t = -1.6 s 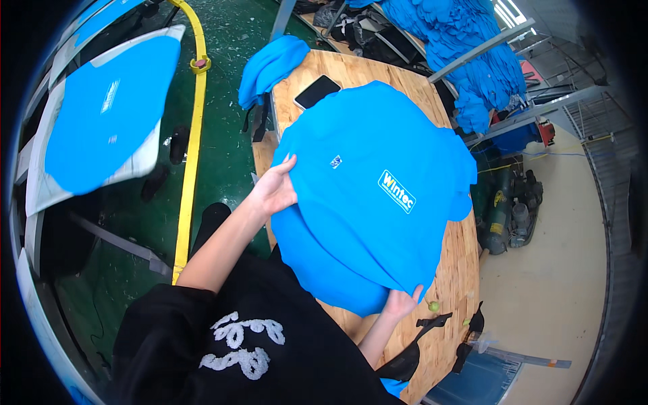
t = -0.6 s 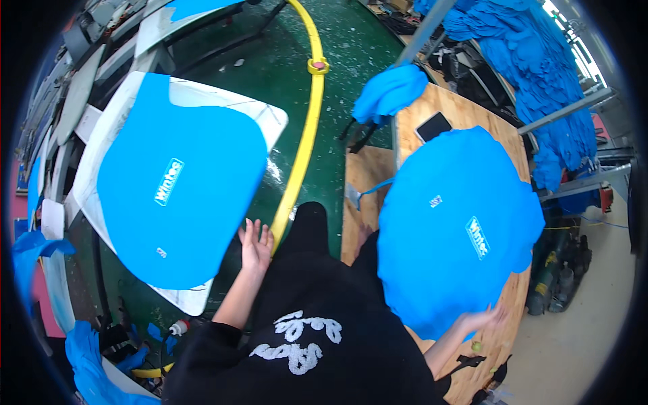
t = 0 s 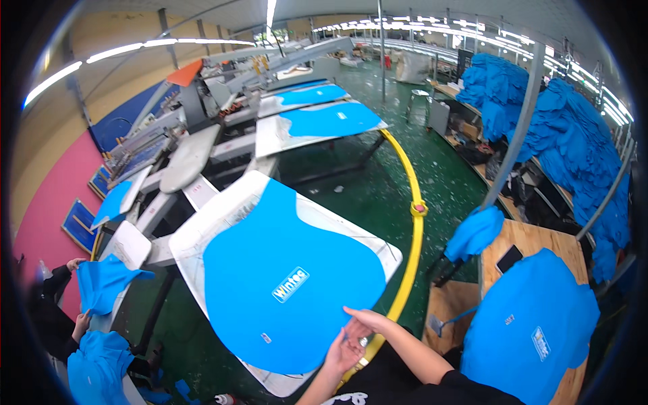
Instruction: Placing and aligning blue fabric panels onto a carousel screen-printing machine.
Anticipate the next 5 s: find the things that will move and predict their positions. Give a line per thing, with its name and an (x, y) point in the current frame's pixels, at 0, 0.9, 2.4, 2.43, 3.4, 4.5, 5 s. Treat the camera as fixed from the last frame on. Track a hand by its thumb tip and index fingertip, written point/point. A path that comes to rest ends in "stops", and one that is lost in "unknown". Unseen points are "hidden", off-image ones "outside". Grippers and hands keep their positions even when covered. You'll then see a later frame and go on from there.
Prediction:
blue fabric panel with Wintec logo: (289, 278) (281, 274) (581, 307) (586, 306) (534, 343) (547, 327) (542, 318)
left hand: (340, 328)/(353, 334) (299, 318)/(318, 317) (606, 169)/(604, 179) (612, 166)/(610, 176) (493, 316)/(488, 318) (560, 353)/(562, 347) (550, 388)/(547, 389)
right hand: (345, 307)/(346, 329) (346, 270)/(336, 265) unknown

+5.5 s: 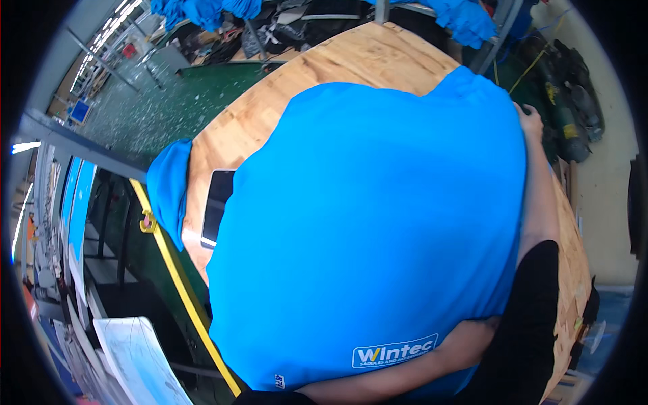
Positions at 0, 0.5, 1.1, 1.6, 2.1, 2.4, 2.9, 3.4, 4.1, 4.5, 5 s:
blue fabric panel with Wintec logo: (370, 228) (361, 255) (385, 327) (375, 344) (357, 356) (356, 343) (359, 324) (335, 351) (340, 316) stops
blue fabric panel with Wintec logo: (80, 213) (80, 213) (80, 213) (80, 213) (80, 213) (80, 213) (80, 213) (80, 213) (80, 213) (151, 391) hidden
left hand: (483, 340)/(489, 328) (501, 334)/(500, 321) outside/(469, 394) outside outside outside outside outside/(236, 394) outside outside unknown
right hand: (517, 105)/(525, 105) (511, 348)/(513, 356) (491, 390)/(497, 381) (518, 352)/(515, 355) outside outside outside outside (196, 399)/outside (159, 350)/(156, 345) unknown

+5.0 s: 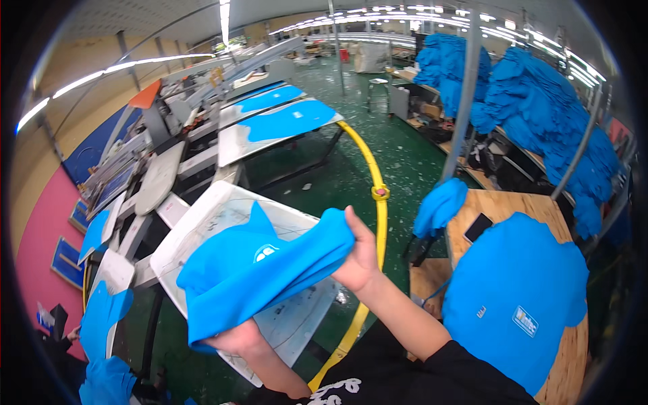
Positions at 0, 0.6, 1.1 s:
blue fabric panel with Wintec logo: (261, 268) (510, 219) (619, 254)
left hand: (190, 327)/(195, 293) (342, 170)/(352, 111) (555, 45)/(558, 60)

